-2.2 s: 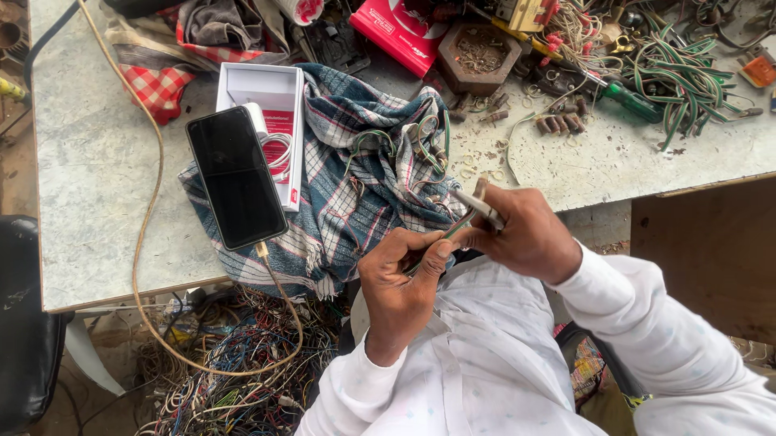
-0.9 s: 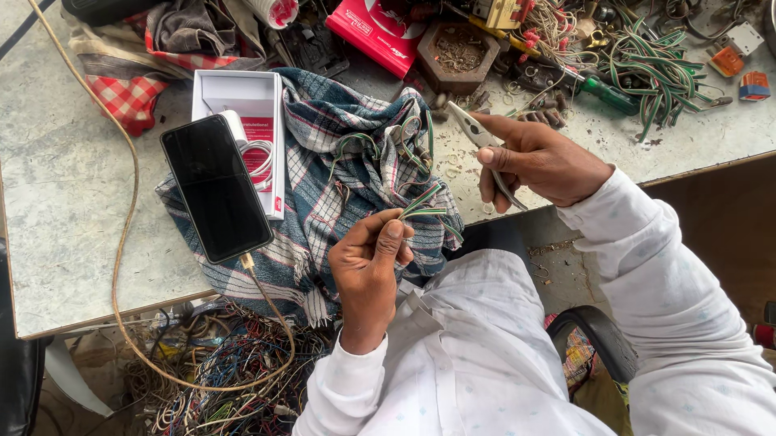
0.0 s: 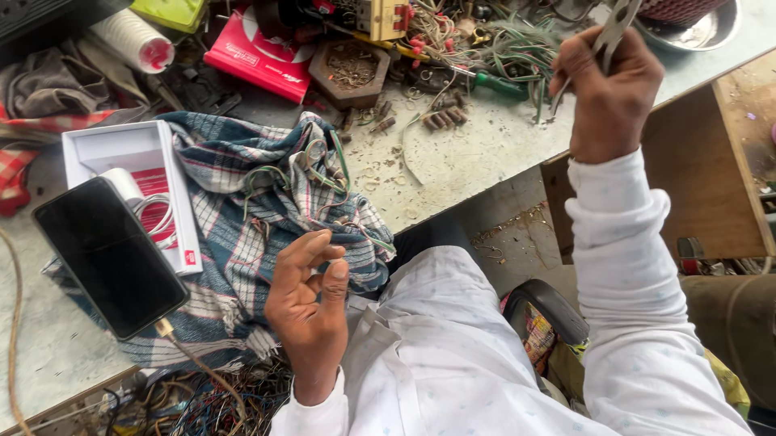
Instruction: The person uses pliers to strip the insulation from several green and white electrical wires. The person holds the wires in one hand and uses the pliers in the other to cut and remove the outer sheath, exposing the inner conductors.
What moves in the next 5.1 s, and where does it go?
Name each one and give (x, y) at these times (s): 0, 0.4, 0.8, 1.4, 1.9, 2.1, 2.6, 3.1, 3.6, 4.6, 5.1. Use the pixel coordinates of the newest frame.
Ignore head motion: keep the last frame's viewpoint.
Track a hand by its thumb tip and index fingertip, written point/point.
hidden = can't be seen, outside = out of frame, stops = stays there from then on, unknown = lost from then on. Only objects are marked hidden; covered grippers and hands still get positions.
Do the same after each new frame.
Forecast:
metal needle-nose pliers: (618, 21) (610, 22) (668, 26) (447, 228) (442, 159) (410, 199) (435, 141) (434, 130) (602, 20) (469, 155) (465, 160)
long green and white striped wire: (325, 172) (325, 172) (325, 172) (325, 172) (325, 172) (325, 172) (325, 172) (325, 172) (325, 172) (339, 182) (309, 206)
thin white wire strand: (404, 139) (404, 139) (404, 139) (404, 139) (407, 117) (407, 101) (407, 101) (414, 83) hidden hidden hidden
left hand: (344, 262)/(326, 236) (337, 263)/(323, 243) (318, 265)/(305, 248) (333, 262)/(320, 251) (322, 273)/(308, 264) (322, 273)/(309, 266) (319, 276)/(308, 269) (317, 275)/(307, 267) (313, 272)/(304, 269) (353, 193)/(333, 183) (309, 217)/(295, 202)
right hand: (566, 40)/(570, 50) (582, 25)/(581, 29) (614, 55)/(617, 51) (465, 235)/(454, 217) (446, 178)/(452, 170) (421, 203)/(428, 193) (442, 161)/(448, 145) (446, 139)/(447, 130) (594, 37)/(601, 27) (468, 173)/(456, 169) (463, 181)/(452, 175)

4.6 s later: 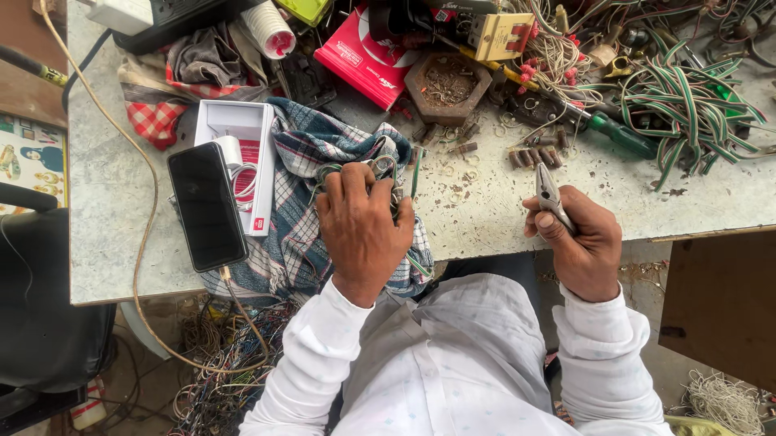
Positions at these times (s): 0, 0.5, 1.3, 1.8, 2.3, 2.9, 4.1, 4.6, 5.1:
metal needle-nose pliers: (548, 194) (540, 198) (360, 288) (359, 320) (352, 330) (392, 325) (427, 268) (426, 307) (417, 273)
long green and white striped wire: (398, 184) (352, 210) (294, 278) (294, 299) (289, 303) (327, 305) (319, 296) (281, 301) (319, 303)
left hand: (407, 200)/(390, 185) (349, 220)/(340, 201) (300, 292)/(298, 270) (299, 325)/(294, 306) (311, 327)/(298, 311) (325, 330)/(337, 326) (319, 300)/(324, 278) (284, 295)/(273, 285) (290, 298)/(303, 287)
right hand: (538, 215)/(528, 204) (528, 222)/(521, 210) (363, 314)/(364, 313) (362, 347)/(355, 344) (352, 363)/(360, 370) (398, 360)/(423, 335) (430, 303)/(414, 288) (385, 352)/(391, 329) (370, 315)/(386, 294)

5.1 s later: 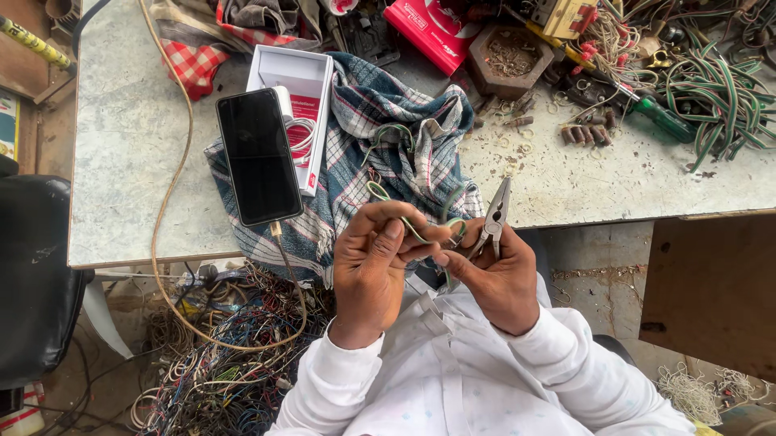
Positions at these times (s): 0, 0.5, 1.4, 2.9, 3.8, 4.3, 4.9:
metal needle-nose pliers: (496, 218) (485, 239) (457, 248) (525, 171) (529, 225) (535, 182) (471, 221)
long green and white striped wire: (418, 230) (428, 229) (413, 230) (400, 201) (412, 212) (414, 213) (434, 258)
small brown cylindrical sleeve: hidden hidden hidden hidden hidden (482, 201) (465, 217)
left hand: (395, 221)/(410, 211) (451, 250)/(441, 214) (435, 234)/(430, 220) (398, 214)/(399, 197) (417, 226)/(416, 211) (420, 230)/(418, 222) (423, 256)/(446, 208)
right hand: (445, 259)/(460, 241) (457, 256)/(467, 250) (455, 272)/(447, 260) (535, 191)/(535, 167) (495, 240)/(499, 223) (486, 212)/(486, 205) (459, 256)/(447, 245)

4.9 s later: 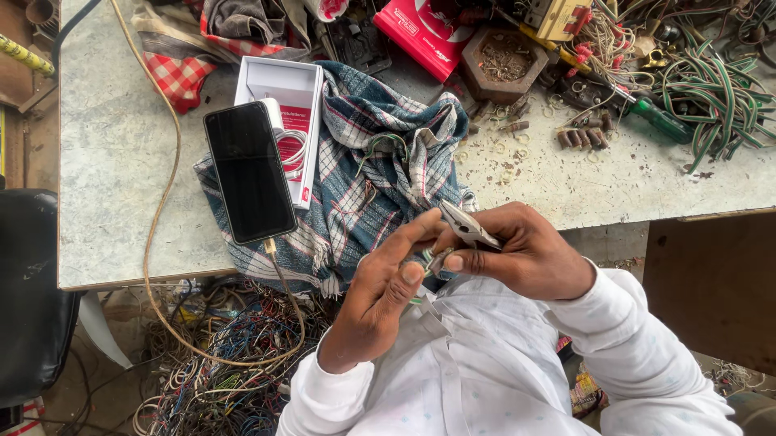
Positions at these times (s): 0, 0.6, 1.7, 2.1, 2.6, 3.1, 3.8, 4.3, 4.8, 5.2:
metal needle-nose pliers: (466, 226) (476, 220) (484, 237) (490, 233) (482, 169) (495, 185) (437, 224) (428, 230) (435, 229) (454, 234)
long green and white striped wire: (428, 266) (421, 257) (433, 249) (431, 251) (414, 225) (384, 243) (400, 261) (422, 270) (428, 268) (439, 250)
small brown cylindrical sleeve: (458, 224) (440, 241) (442, 234) (442, 228) (428, 203) (391, 201) (402, 208) (431, 217) (443, 217) (460, 213)
left hand: (416, 267)/(439, 215) (424, 255)/(432, 243) (433, 235)/(423, 236) (432, 236)/(427, 234) (411, 222)/(407, 225) (377, 217)/(387, 206) (392, 231)/(395, 229) (416, 238)/(416, 235) (428, 239)/(423, 242) (446, 246)/(439, 247)
right hand: (454, 263)/(442, 251) (449, 250)/(449, 233) (437, 246)/(444, 227) (440, 235)/(447, 216) (446, 213)/(439, 192) (482, 227)/(463, 208) (462, 238)/(438, 192) (464, 246)/(435, 187) (442, 241)/(439, 211) (453, 243)/(467, 223)

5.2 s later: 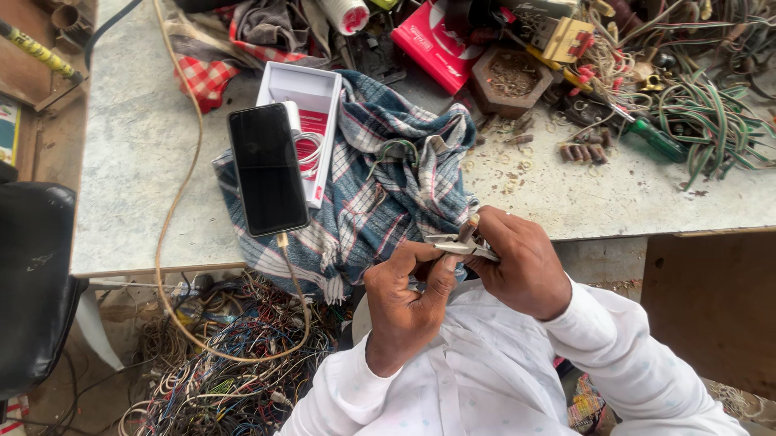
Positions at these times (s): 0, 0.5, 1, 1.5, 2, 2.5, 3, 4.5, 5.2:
metal needle-nose pliers: (462, 247) (565, 182) (691, 141) (693, 141) (616, 134) (618, 118) (526, 170) (422, 232) (445, 245)
long green and white striped wire: (447, 262) (525, 206) (446, 262) (420, 250) (424, 252) (423, 258) (443, 249) (385, 255) (413, 290)
small brown cylindrical sleeve: hidden hidden hidden hidden hidden hidden hidden (383, 230) (420, 263)
short green wire offcut: hidden hidden hidden hidden hidden hidden hidden (443, 219) (450, 165)
left hand: (455, 257)/(448, 258) (524, 220)/(514, 221) (430, 245)/(431, 241) (403, 237)/(404, 239) (407, 243)/(409, 250) (413, 248)/(415, 252) (440, 251)/(435, 253) (379, 243)/(385, 223) (415, 269)/(404, 255)
right hand: (460, 257)/(475, 237) (523, 206)/(550, 214) (670, 170)/(647, 169) (670, 155)/(659, 150) (596, 163)/(623, 164) (572, 150)/(597, 158) (473, 224)/(499, 215) (420, 261)/(417, 252) (410, 281)/(421, 248)

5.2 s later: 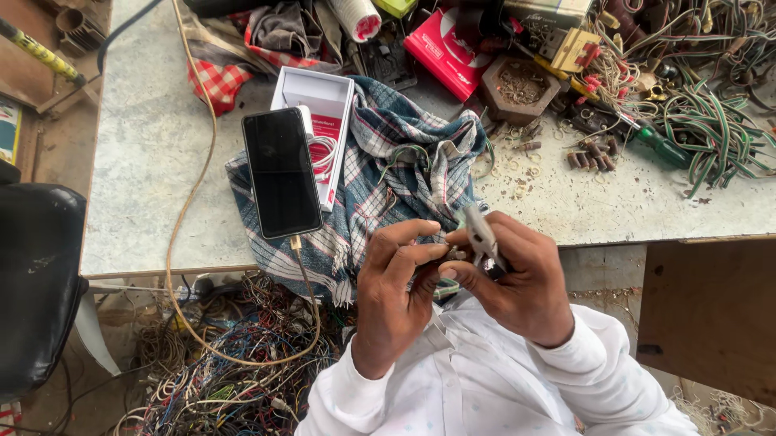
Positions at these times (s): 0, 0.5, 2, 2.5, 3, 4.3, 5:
metal needle-nose pliers: (480, 236) (484, 239) (453, 240) (441, 245) (448, 251) (582, 146) (610, 138)
long green and white striped wire: (446, 281) (438, 278) (421, 254) (438, 269) (440, 272) (477, 232) (452, 231)
small brown cylindrical sleeve: (453, 254) (459, 266) (411, 219) (440, 228) (455, 239) hidden hidden
left hand: (447, 260)/(438, 247) (466, 281)/(448, 244) (402, 250)/(400, 237) (425, 257)/(424, 244) (439, 260)/(435, 250) (469, 254)/(464, 243) (446, 247)/(443, 236)
right hand: (444, 272)/(455, 239) (460, 280)/(462, 267) (458, 258)/(447, 236) (465, 256)/(449, 209) (467, 262)/(452, 217) (560, 171)/(558, 187) (602, 167)/(572, 162)

